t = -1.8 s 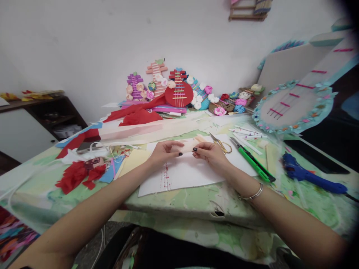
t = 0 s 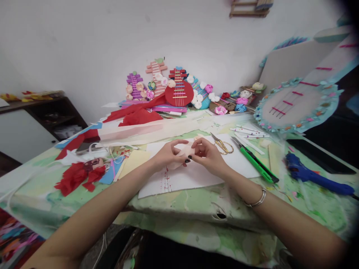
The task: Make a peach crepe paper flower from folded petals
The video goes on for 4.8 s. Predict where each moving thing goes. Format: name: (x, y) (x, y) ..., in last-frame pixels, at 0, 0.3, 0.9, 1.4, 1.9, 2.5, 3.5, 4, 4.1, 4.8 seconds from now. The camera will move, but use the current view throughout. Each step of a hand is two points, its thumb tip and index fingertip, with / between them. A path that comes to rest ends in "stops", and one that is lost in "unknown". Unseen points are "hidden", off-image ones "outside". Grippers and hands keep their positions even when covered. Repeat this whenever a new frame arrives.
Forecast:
peach crepe paper petal: (186, 151) (186, 151) (187, 146) (187, 144) (187, 143) (187, 144) (186, 146) (189, 147) (189, 147) (189, 150)
left hand: (191, 160)/(189, 143) (190, 161)/(190, 145) (185, 151)/(181, 140) (187, 149)/(181, 141) (188, 150)/(184, 140) (189, 150)/(183, 140) (189, 151)/(183, 142) (183, 142)/(184, 139) (183, 143)/(185, 138) (185, 146)/(188, 144)
right hand: (192, 156)/(193, 149) (193, 155)/(196, 146) (196, 150)/(196, 140) (196, 148)/(201, 138) (195, 147)/(200, 137) (195, 148)/(200, 138) (193, 151)/(194, 143) (197, 145)/(197, 145) (197, 145)/(197, 145) (195, 150)/(194, 150)

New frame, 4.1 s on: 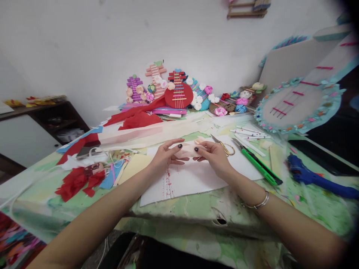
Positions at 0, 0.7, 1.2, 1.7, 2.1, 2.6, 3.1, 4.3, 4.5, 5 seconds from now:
peach crepe paper petal: (188, 150) (188, 154) (188, 153) (189, 151) (189, 151) (187, 151) (186, 150) (196, 147) stops
left hand: (182, 147)/(184, 141) (184, 149)/(187, 147) (188, 156)/(186, 152) (183, 151)/(185, 147) (180, 154)/(183, 150) (182, 150)/(181, 149) (185, 151)/(184, 150) (192, 153)/(195, 154) (191, 151)/(195, 152) (189, 151)/(198, 152)
right hand: (196, 148)/(196, 149) (193, 153)/(193, 154) (192, 155)/(192, 155) (198, 153)/(194, 149) (200, 156)/(196, 152) (199, 153)/(194, 153) (193, 155)/(191, 149) (200, 149)/(199, 145) (201, 148)/(201, 144) (199, 150)/(198, 146)

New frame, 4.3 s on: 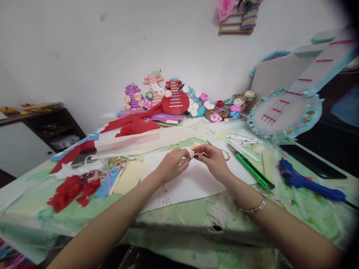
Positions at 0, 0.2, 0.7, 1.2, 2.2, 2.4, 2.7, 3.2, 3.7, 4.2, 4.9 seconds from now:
left hand: (188, 160)/(190, 161) (187, 157)/(190, 159) (185, 157)/(193, 159) (185, 157)/(193, 154) (190, 157)/(193, 156) (189, 156)/(192, 155) (189, 156)/(192, 155) (186, 155)/(192, 155) (188, 157)/(193, 158) (191, 158)/(189, 152) (188, 156)/(184, 151)
right hand: (195, 156)/(195, 151) (196, 154)/(196, 150) (195, 157)/(193, 153) (195, 157)/(195, 155) (195, 156)/(194, 154) (197, 155)/(196, 151) (197, 155)/(198, 154) (198, 153)/(198, 151) (200, 156)/(198, 158) (201, 154)/(201, 156) (205, 152)/(203, 153)

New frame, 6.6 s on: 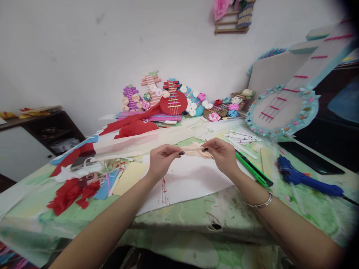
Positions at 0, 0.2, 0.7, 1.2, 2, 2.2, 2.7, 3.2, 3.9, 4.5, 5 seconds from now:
peach crepe paper petal: (191, 148) (191, 149) (191, 151) (190, 156) (191, 156) (189, 161) (190, 158) (185, 152) (190, 161) stops
folded peach crepe paper petal: (193, 149) (193, 149) (193, 149) (193, 149) (193, 149) (193, 149) (193, 149) (193, 149) (193, 155) (188, 159) (187, 159)
left hand: (184, 152)/(180, 152) (184, 151)/(178, 149) (183, 151)/(181, 147) (190, 158)/(191, 153) (188, 155)/(188, 155) (194, 161)/(192, 162) (185, 161)/(184, 160) (178, 155)/(177, 147) (179, 159)/(183, 160) stops
right hand: (206, 148)/(204, 148) (205, 148)/(204, 149) (203, 148)/(203, 149) (200, 154)/(198, 155) (197, 156)/(197, 155) (192, 163)/(192, 162) (199, 161)/(197, 162) (207, 149)/(205, 149) (205, 153)/(199, 153) (199, 159)/(193, 159) (196, 160)/(192, 157)

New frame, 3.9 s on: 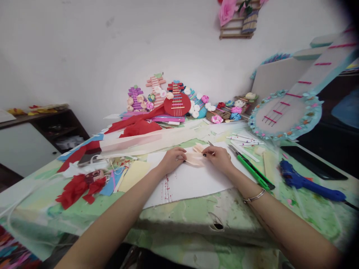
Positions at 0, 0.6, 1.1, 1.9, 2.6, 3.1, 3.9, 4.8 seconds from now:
folded peach crepe paper petal: (197, 155) (192, 159) (191, 159) (192, 159) (193, 160) hidden hidden hidden
folded peach crepe paper petal: (197, 149) (197, 149) (197, 149) (197, 149) (197, 149) (197, 149) (200, 151) (194, 161)
right hand: (208, 155)/(202, 154) (202, 160)/(196, 160) (199, 161)/(195, 158) (201, 161)/(197, 159) (202, 161)/(198, 160) (207, 153)/(205, 151) (209, 154)/(207, 157) (202, 161)/(197, 160)

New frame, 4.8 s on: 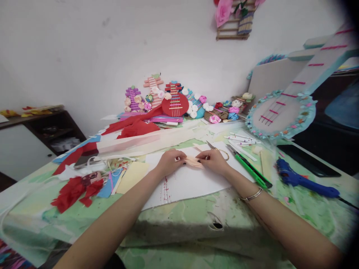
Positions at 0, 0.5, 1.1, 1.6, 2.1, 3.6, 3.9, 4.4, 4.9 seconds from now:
left hand: (184, 161)/(185, 159) (184, 162)/(187, 155) (186, 164)/(192, 155) (187, 164)/(189, 162) (186, 164)/(187, 164) (185, 162)/(190, 164) (186, 165)/(188, 165) stops
right hand: (201, 161)/(195, 160) (202, 162)/(194, 161) (202, 165)/(193, 166) (198, 163)/(193, 165) (193, 168)/(193, 168) (196, 164)/(190, 162) (198, 162)/(192, 162) (198, 161)/(192, 160) (208, 151)/(206, 149)

